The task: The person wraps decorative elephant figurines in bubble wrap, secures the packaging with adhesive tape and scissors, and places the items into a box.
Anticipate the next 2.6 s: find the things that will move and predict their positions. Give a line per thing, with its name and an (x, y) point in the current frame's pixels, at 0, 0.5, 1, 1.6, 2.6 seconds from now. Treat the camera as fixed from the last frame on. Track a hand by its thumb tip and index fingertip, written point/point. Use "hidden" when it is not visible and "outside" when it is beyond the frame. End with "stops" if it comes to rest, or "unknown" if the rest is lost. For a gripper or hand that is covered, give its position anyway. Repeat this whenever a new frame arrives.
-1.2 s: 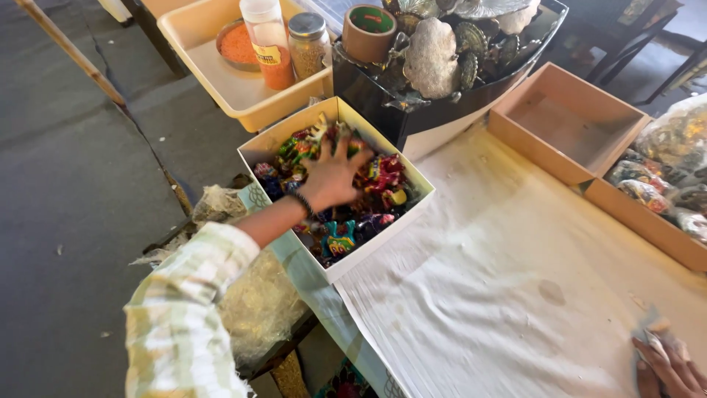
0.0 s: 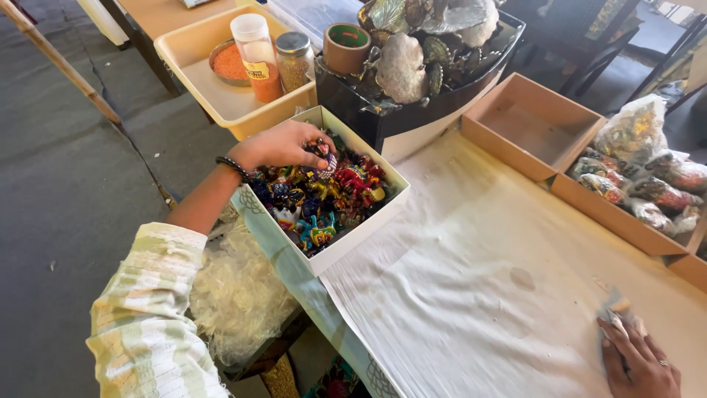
red painted elephant figurine: (358, 184) (358, 184) (347, 195) (314, 139) hidden
purple patterned elephant figurine: (323, 160) (279, 199) stops
left hand: (325, 168)/(331, 153) (361, 214)/(380, 178) (332, 209)/(355, 188) (313, 164)/(313, 127) (310, 163)/(335, 140)
right hand: (604, 343)/(604, 318) (607, 344)/(608, 320) (597, 345)/(599, 323) (589, 347)/(590, 325) (597, 346)/(598, 324)

